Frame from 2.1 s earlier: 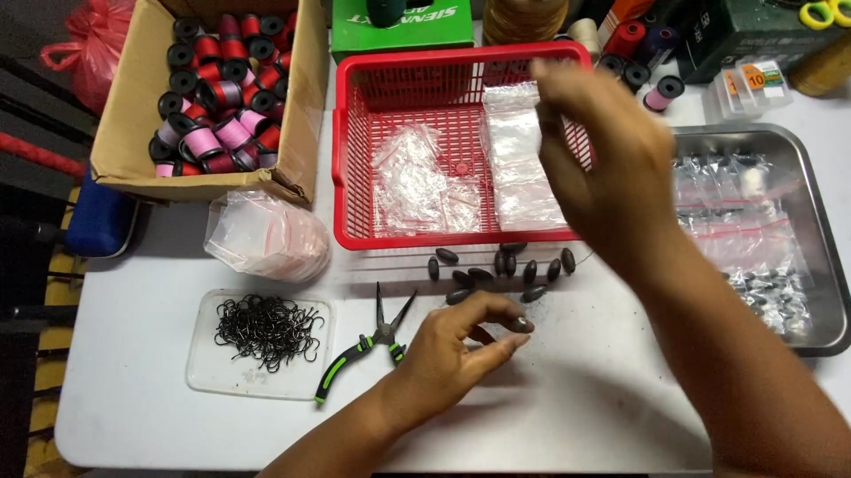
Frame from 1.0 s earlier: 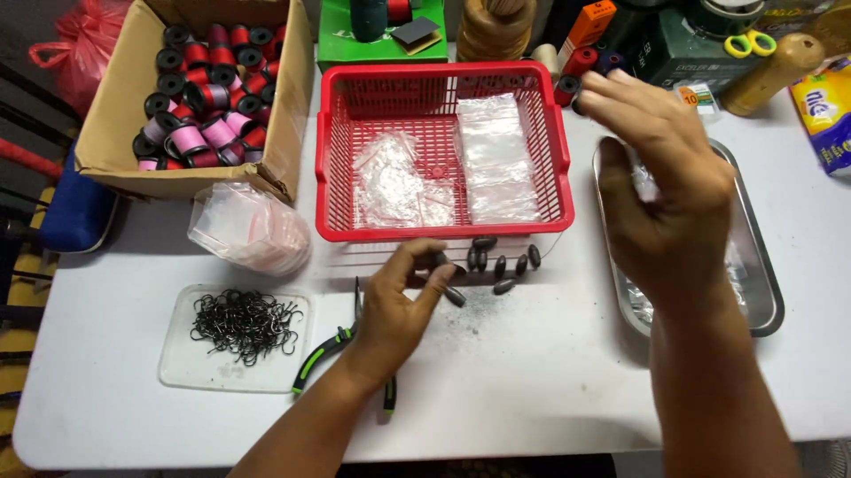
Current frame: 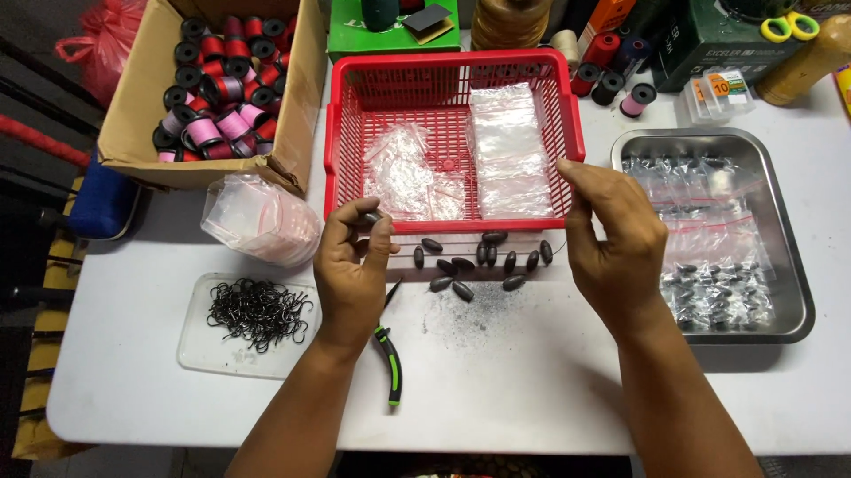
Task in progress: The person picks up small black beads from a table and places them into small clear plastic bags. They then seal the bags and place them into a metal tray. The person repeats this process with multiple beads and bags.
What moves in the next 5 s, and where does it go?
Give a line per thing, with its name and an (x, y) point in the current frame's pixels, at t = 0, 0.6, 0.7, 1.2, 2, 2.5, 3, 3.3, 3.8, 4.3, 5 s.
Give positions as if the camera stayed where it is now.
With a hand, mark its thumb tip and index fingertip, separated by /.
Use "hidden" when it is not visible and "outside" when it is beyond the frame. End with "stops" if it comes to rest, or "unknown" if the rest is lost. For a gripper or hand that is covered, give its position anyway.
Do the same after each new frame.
dark oval sinker bead: (372, 216) (336, 218) (335, 215) (342, 218) (372, 224) (404, 244) (456, 287) (472, 311) (467, 289) (438, 253) (403, 238)
small clear zip bag: hidden hidden hidden hidden (408, 132) (392, 209) (455, 257) (476, 265) (506, 248) (515, 240) (533, 232)
left hand: (384, 222)/(375, 203) (346, 222)/(346, 192) (344, 221)/(344, 193) (352, 222)/(351, 195) (387, 228)/(374, 212) (414, 252)/(409, 231) (475, 301)/(471, 277) (490, 322)/(488, 303) (476, 296)/(474, 279) (444, 256)/(451, 239) (420, 246)/(407, 219)
right hand: (578, 187)/(557, 169) (434, 175)/(432, 167) (414, 178)/(422, 171) (417, 174)/(417, 170) (424, 154)/(431, 154) (412, 216)/(412, 220) (474, 238)/(489, 193) (495, 252)/(482, 219) (525, 247)/(523, 231) (545, 235)/(542, 221) (568, 226)/(567, 219)

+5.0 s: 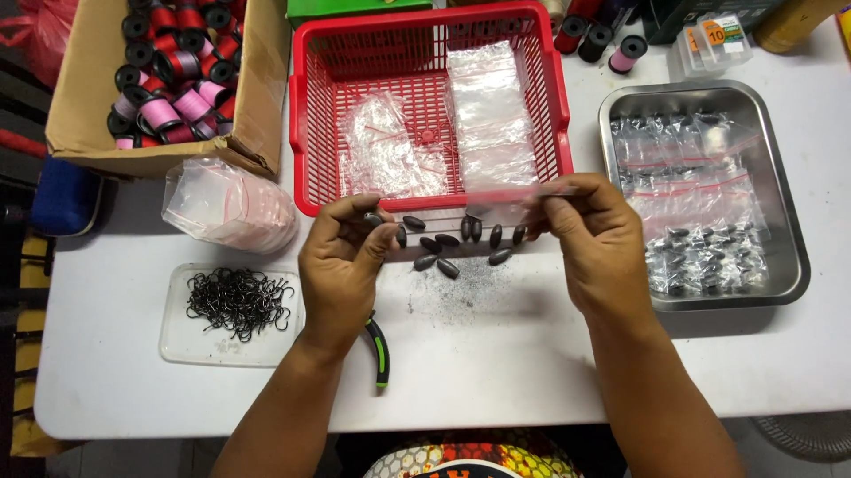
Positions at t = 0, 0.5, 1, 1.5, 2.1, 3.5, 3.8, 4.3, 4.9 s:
dark oval sinker bead: (374, 218) (367, 220) (367, 218) (382, 224) (375, 223) (407, 224) (447, 266) (484, 292) (448, 268)
small clear zip bag: (512, 204) (530, 199) (523, 209) (514, 222) (504, 212) (499, 215) (509, 230) (491, 243) (456, 248)
left hand: (392, 226)/(377, 198) (389, 223)/(383, 200) (387, 223)/(381, 200) (396, 227)/(392, 204) (390, 227)/(388, 206) (423, 231)/(421, 206) (459, 274)/(460, 247) (489, 301)/(495, 283) (464, 271)/(465, 252)
right hand: (549, 196)/(548, 189) (565, 188)/(568, 187) (567, 189)/(558, 200) (551, 199)/(543, 216) (542, 200)/(540, 196) (528, 210)/(531, 208) (529, 210)/(523, 237) (514, 213)/(509, 253) (476, 278)/(474, 243)

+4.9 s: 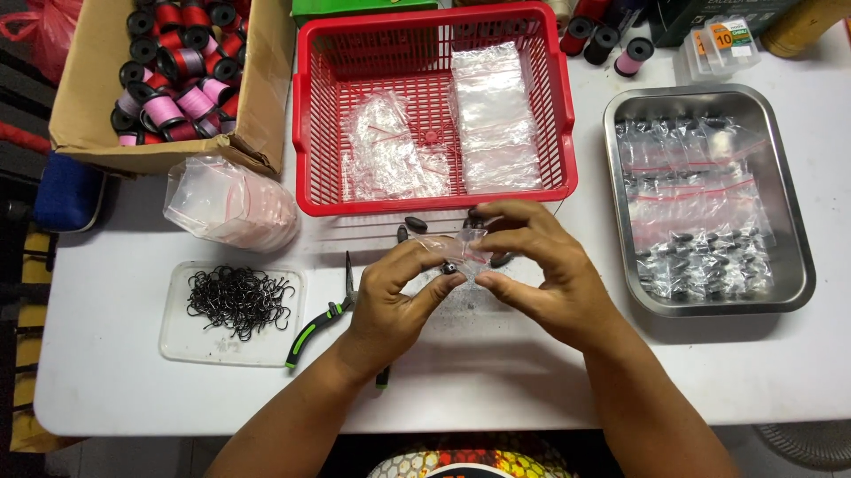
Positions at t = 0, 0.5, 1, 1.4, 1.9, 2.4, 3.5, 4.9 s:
dark oval sinker bead: (449, 268) (450, 268) (430, 252) (429, 251) (431, 251) (432, 252) (436, 251) hidden
small clear zip bag: (457, 248) (471, 234) (493, 236) (519, 211) (518, 211) (514, 221) (554, 205) (521, 197)
left hand: (466, 272)/(467, 253) (461, 276)/(466, 255) (442, 256)/(447, 234) (441, 259)/(445, 234) (443, 262)/(446, 238) (444, 264)/(428, 242) (442, 261)/(441, 240) (453, 330)/(443, 127)
right hand: (477, 279)/(476, 244) (490, 259)/(482, 234) (522, 239)/(490, 233) (529, 227)/(501, 218) (532, 233)/(502, 224) (535, 245)/(503, 226) (612, 223)/(532, 179) (548, 333)/(510, 177)

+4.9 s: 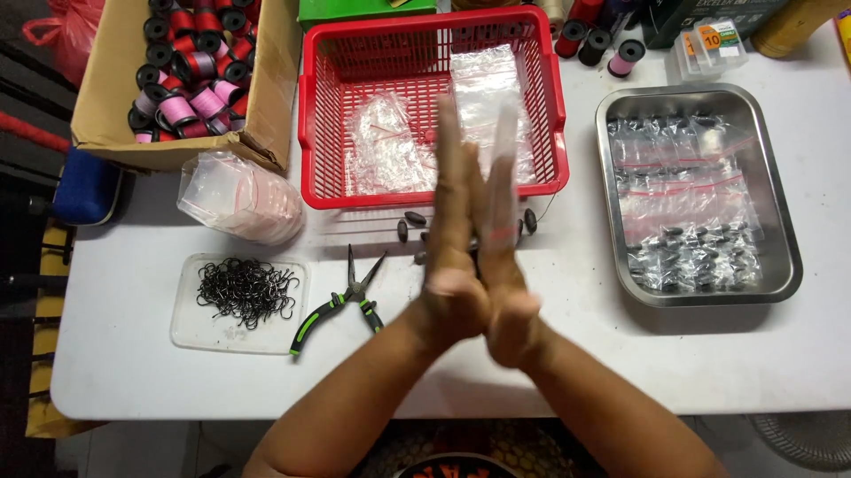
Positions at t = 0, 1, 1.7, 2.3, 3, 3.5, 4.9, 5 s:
dark oval sinker bead: hidden hidden hidden (422, 245) hidden hidden (567, 86) (537, 92)
small clear zip bag: (503, 179) (470, 205) (487, 189) (454, 223) hidden hidden (471, 194) (467, 194)
left hand: (441, 298)/(435, 119) (388, 261)/(401, 92) (439, 307)/(429, 150) (279, 204)/(304, 77) (495, 236)/(517, 177) (510, 229)/(545, 164) (447, 128)/(550, 165) (428, 122)/(542, 163)
right hand: (526, 301)/(493, 162) (497, 341)/(405, 227) (525, 287)/(476, 156) (427, 269)/(437, 217) (539, 244)/(488, 246) (526, 251)/(495, 248) (569, 96)/(556, 89) (541, 105)/(529, 92)

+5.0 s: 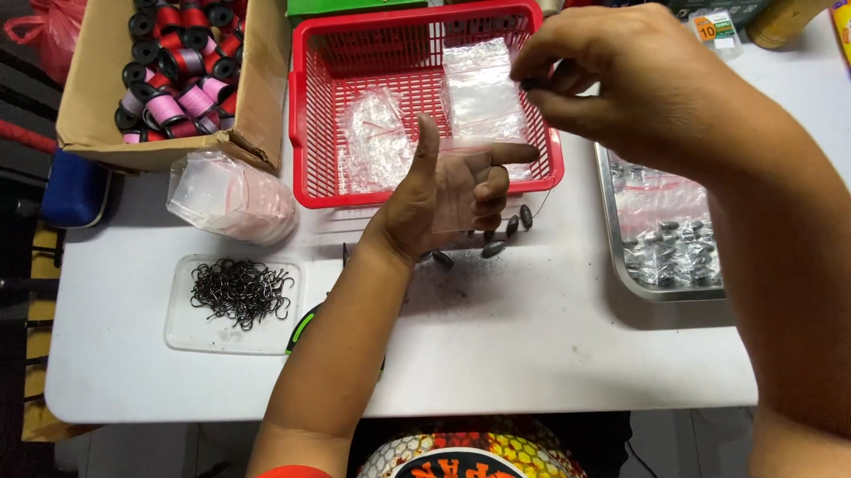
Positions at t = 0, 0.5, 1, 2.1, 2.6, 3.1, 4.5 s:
dark oval sinker bead: (532, 85) (444, 137) (432, 228) (458, 163) (451, 164) (444, 172) (467, 179)
small clear zip bag: (461, 190) (444, 196) (444, 197) (458, 127) (453, 130) (438, 140) (474, 155)
left hand: (421, 117)/(538, 157) (413, 123)/(474, 186) (416, 120)/(505, 173) (441, 167)/(451, 156) (434, 162)/(442, 157) (436, 167)/(442, 161) (452, 174)/(452, 165)
right hand: (535, 98)/(523, 85) (465, 142)/(441, 144) (438, 173)/(444, 161) (458, 116)/(470, 112) (456, 119)/(468, 114) (451, 129)/(454, 126) (485, 171)/(485, 164)

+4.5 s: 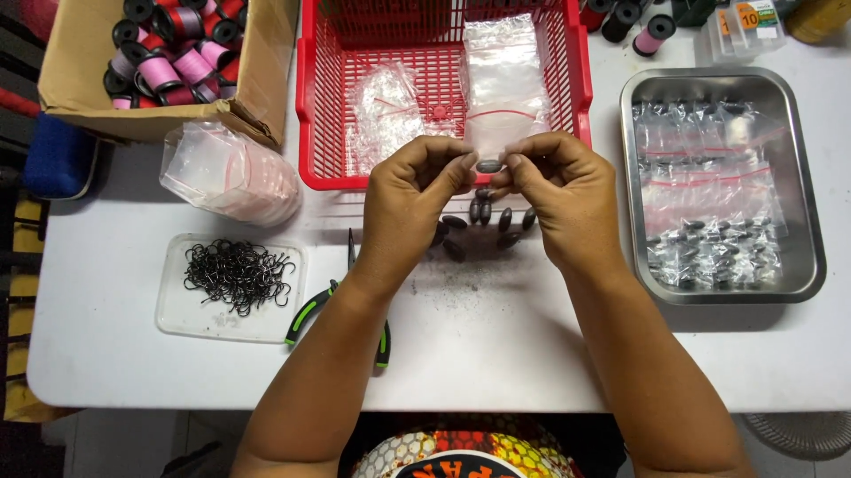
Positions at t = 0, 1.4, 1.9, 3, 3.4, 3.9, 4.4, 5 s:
dark oval sinker bead: (488, 166) (478, 163) (481, 180) (483, 178) (479, 176) (481, 184) (480, 178) (481, 175)
small clear zip bag: (497, 139) (480, 177) (487, 149) stops

